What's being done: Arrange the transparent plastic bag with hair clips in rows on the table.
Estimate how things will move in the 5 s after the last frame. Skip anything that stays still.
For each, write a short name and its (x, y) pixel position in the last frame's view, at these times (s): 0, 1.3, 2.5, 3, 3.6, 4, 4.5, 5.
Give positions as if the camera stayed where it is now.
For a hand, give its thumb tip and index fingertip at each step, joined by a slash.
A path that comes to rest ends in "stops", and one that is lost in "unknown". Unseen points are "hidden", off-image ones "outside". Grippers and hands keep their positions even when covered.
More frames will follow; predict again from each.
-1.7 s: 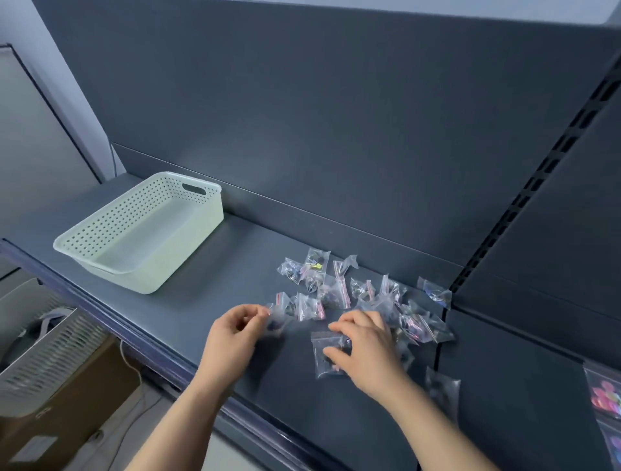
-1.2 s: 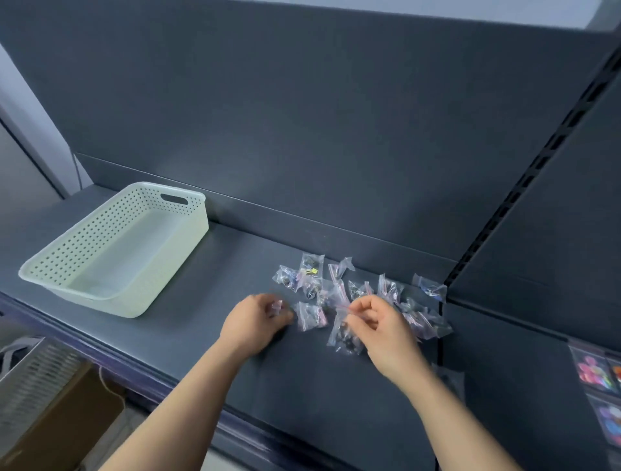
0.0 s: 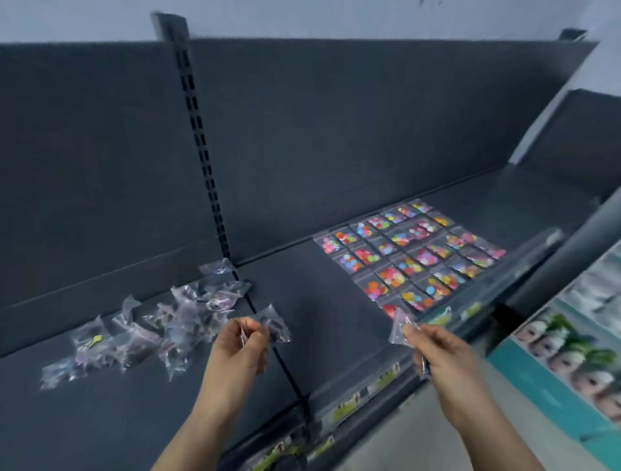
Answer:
clear bag with pink clip: (401, 327) (559, 193) (499, 180) (473, 187) (467, 183) (475, 175) stops
clear bag with dark clips: (425, 366) (575, 212) (521, 188) (510, 184) (498, 180) (490, 177) (476, 181) (468, 185)
clear bag with pale pink clip: (244, 337) (504, 196) hidden hidden hidden hidden hidden hidden
left hand: (263, 330)/(263, 335) (505, 186)/(509, 183) (488, 179)/(490, 181) (471, 188)/(462, 185) (463, 186)/(451, 181) (494, 179)/(494, 181) (470, 183)/(465, 182) (468, 184)/(460, 183)
right hand: (401, 328)/(407, 342) (560, 192)/(560, 201) (501, 182)/(501, 184) (471, 187)/(466, 184) (467, 176)/(459, 178) (488, 174)/(480, 170) (476, 178)/(476, 172) (475, 182)/(465, 185)

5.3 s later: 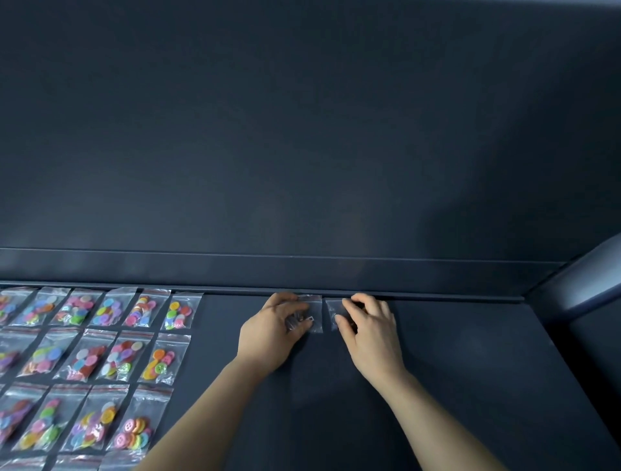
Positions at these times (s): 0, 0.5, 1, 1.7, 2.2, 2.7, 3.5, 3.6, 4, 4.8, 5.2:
clear bag with metallic clips: hidden (319, 318) (354, 329) (378, 329) (374, 320) (370, 311) (373, 311) stops
clear bag with pale pink clip: hidden (296, 319) (312, 322) (333, 325) (343, 336) (342, 334) (397, 326) (405, 325) (426, 316) stops
left hand: (313, 317)/(312, 302) (321, 316)/(316, 291) (346, 337)/(342, 330) (353, 321)/(353, 312) (341, 320)/(352, 311) (340, 323)/(352, 317) (370, 313)/(366, 306) (370, 311)/(373, 305) (373, 333)/(378, 322) (374, 334)/(381, 325) (365, 322)/(369, 318)
right hand: (340, 317)/(344, 309) (337, 330)/(337, 331) (367, 340)/(370, 342) (388, 331)/(400, 333) (379, 335)/(376, 319) (368, 328)/(370, 312) (399, 336)/(398, 338) (408, 335)/(407, 338) (423, 330)/(428, 322) (403, 331)/(404, 316) (415, 319)/(412, 306)

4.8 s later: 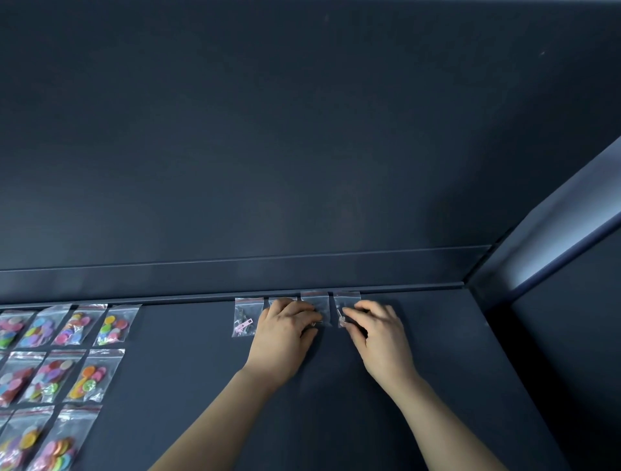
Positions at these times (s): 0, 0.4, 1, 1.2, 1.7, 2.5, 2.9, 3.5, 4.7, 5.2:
clear bag with dark clips: hidden hidden hidden hidden hidden outside outside outside outside (235, 431)
clear bag with gray clips: hidden hidden hidden hidden hidden hidden hidden outside outside (180, 460)
clear bag of hair clips: hidden hidden hidden hidden hidden outside outside hidden outside (189, 405)
left hand: (312, 331)/(320, 321) (298, 320)/(301, 316) outside outside outside outside outside outside outside (218, 432)/(217, 436)
right hand: (344, 325)/(344, 311) (350, 313)/(348, 300) (120, 371)/(108, 371) outside outside outside outside outside outside (258, 430)/(271, 432)

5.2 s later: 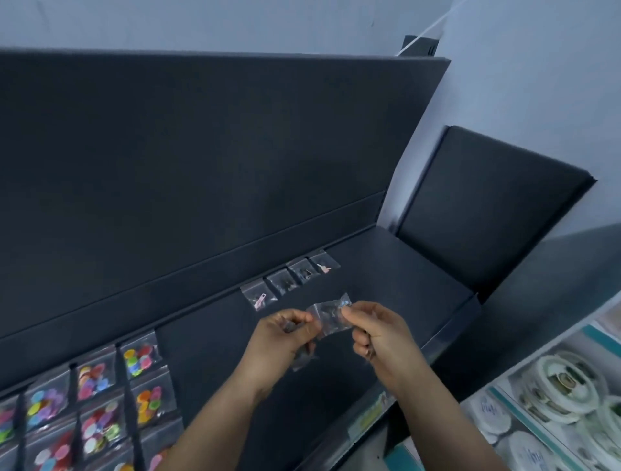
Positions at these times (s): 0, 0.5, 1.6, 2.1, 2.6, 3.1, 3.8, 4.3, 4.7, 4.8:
clear bag with dark clips: (331, 316) (347, 279) (340, 254) stops
clear bag of small hair clips: (371, 350) (392, 292) hidden (365, 251) (359, 248) (369, 244) (362, 241) (359, 243) stops
clear bag with gray clips: (303, 357) (333, 293) hidden (351, 259) (363, 275) hidden hidden hidden hidden hidden
left hand: (321, 323)/(317, 332) (331, 270)/(332, 274) (334, 275)/(332, 261) (364, 260)/(357, 256) (360, 254)/(356, 258) (350, 262)/(345, 250) (354, 262)/(347, 246) stops
right hand: (340, 312)/(346, 311) (354, 276)/(358, 278) (347, 257)/(338, 252) (365, 247)/(355, 239) (368, 250)/(372, 248) (375, 252)/(376, 249) (372, 253)/(361, 249) (372, 252)/(356, 244) stops

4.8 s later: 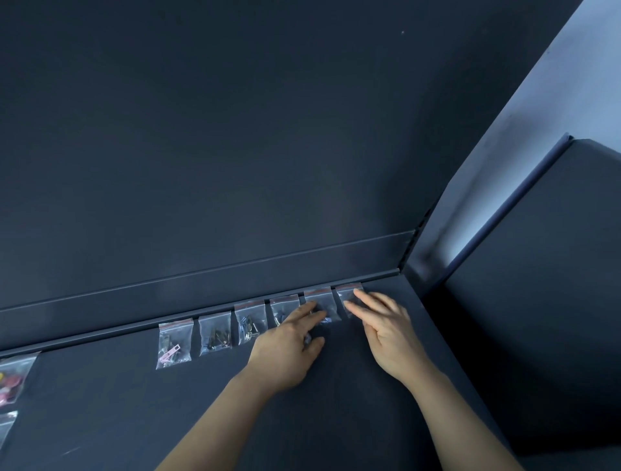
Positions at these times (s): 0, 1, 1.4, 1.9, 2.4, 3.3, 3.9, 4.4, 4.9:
clear bag with gray clips: hidden (197, 378) (144, 416) (156, 427) (168, 405) (133, 425) stops
clear bag of hair clips: hidden (135, 409) (85, 442) (99, 443) (130, 417) (139, 396) (218, 393) (214, 385) (212, 384)
left hand: (323, 334)/(327, 303) (182, 394)/(184, 382) (130, 420)/(132, 441) (139, 454)/(131, 421) (153, 417)/(155, 390) (123, 395)/(128, 386) (154, 405)/(155, 396) (171, 407)/(173, 373) (169, 403)/(169, 374)
right hand: (365, 318)/(345, 301) (222, 377)/(220, 378) (166, 399)/(164, 399) (179, 399)/(169, 402) (176, 398)/(179, 373) (150, 414)/(149, 414) (237, 369)/(226, 381) (214, 401)/(221, 377) (220, 389)/(225, 362)

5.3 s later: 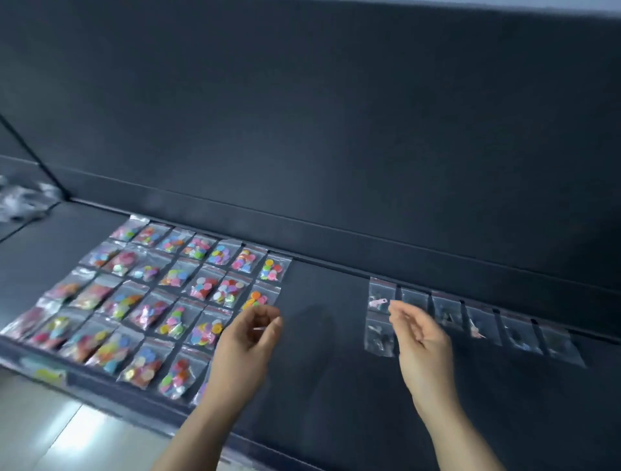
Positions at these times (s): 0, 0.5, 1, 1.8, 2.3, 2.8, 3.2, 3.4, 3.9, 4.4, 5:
bunch of clear hair clip bags: hidden hidden hidden outside outside outside outside outside outside (52, 410) (356, 362)
bunch of clear hair clip bags: hidden hidden hidden outside outside outside outside outside outside outside (423, 419)
left hand: (278, 322)/(281, 319) outside outside outside outside outside outside outside outside (80, 387)/(88, 431) (391, 407)/(382, 407)
right hand: (394, 311)/(387, 304) (104, 307)/(97, 302) outside outside outside outside outside outside outside outside (432, 435)/(424, 418)

